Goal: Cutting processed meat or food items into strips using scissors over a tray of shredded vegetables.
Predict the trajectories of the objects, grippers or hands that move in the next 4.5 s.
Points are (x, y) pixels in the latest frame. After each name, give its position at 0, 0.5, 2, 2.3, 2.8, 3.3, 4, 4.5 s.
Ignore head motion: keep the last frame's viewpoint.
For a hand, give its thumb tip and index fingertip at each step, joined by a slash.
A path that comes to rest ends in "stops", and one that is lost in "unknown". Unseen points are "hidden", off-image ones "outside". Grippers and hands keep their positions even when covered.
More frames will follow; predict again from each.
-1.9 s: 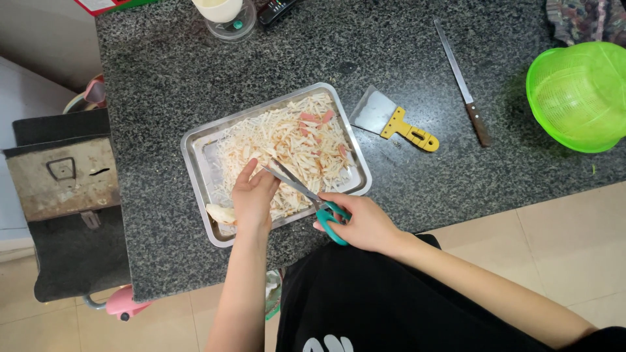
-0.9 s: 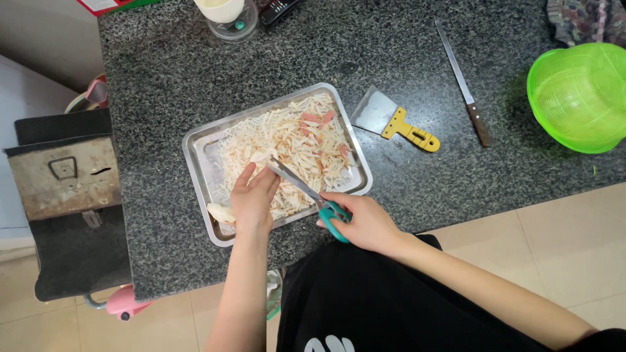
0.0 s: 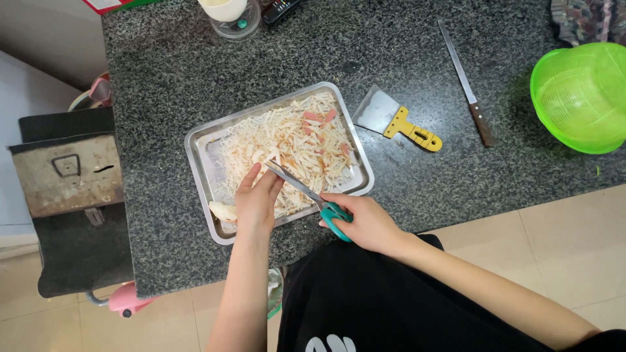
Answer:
teal-handled scissors: (317, 198) (321, 188) (316, 194) (319, 192) (324, 193) (359, 175) (392, 157) (363, 174)
thick pale processed meat chunk: (223, 210) (223, 210) (273, 166) (277, 162) (262, 167) (260, 197) stops
pale processed meat slice: hidden hidden hidden hidden hidden (354, 153) (362, 153) (325, 145)
left hand: (276, 171)/(258, 166) (254, 185)/(244, 166) (274, 169)/(276, 172) (283, 170)/(281, 169) (270, 172)/(258, 172) (324, 172)/(329, 173) (359, 163)/(354, 157) (321, 160)/(319, 143)
right hand: (334, 224)/(321, 197) (326, 220)/(327, 188) (322, 230)/(322, 192) (329, 227)/(326, 190) (334, 220)/(328, 193) (350, 183)/(356, 169) (373, 177)/(384, 158) (355, 197)/(363, 171)

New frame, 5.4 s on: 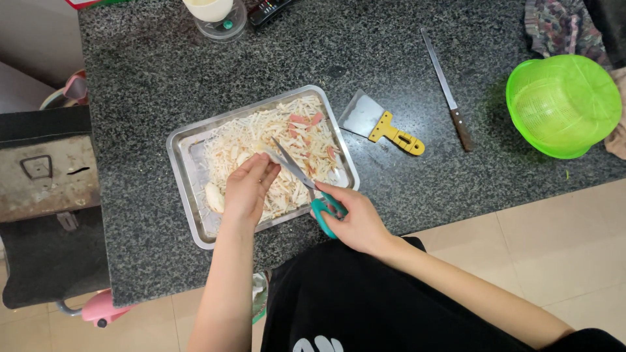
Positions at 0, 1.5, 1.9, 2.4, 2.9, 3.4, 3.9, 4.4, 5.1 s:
teal-handled scissors: (312, 188) (311, 190) (310, 190) (309, 190) (310, 192) (311, 193) (311, 194) (319, 184) (325, 180)
left hand: (264, 157)/(266, 154) (262, 164)/(265, 161) (265, 164)/(265, 158) (265, 162)/(264, 158) (263, 164)/(263, 160) (269, 168)/(270, 164) (264, 168)/(265, 165) (272, 168)/(266, 158) (297, 151)/(293, 152)
right hand: (323, 215)/(316, 183) (329, 215)/(316, 187) (323, 217)/(313, 184) (322, 221)/(313, 186) (329, 217)/(315, 189) (329, 217)/(316, 191) (329, 218)/(315, 190) (327, 210)/(320, 181) (325, 204)/(328, 180)

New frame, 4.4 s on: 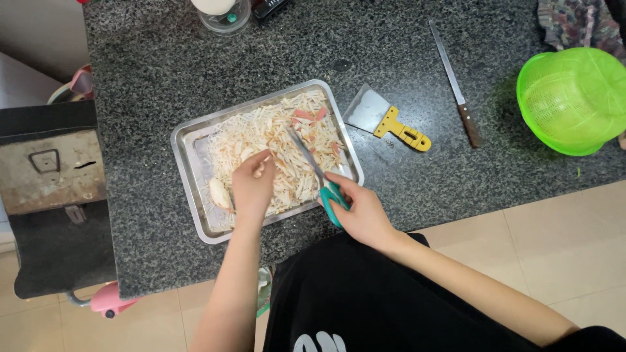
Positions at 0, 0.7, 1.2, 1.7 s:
thin pale processed meat strip: hidden hidden (297, 139) (280, 145)
left hand: (275, 162)/(269, 152) (301, 145)/(297, 146) (298, 141)/(293, 138) (282, 149)/(281, 150)

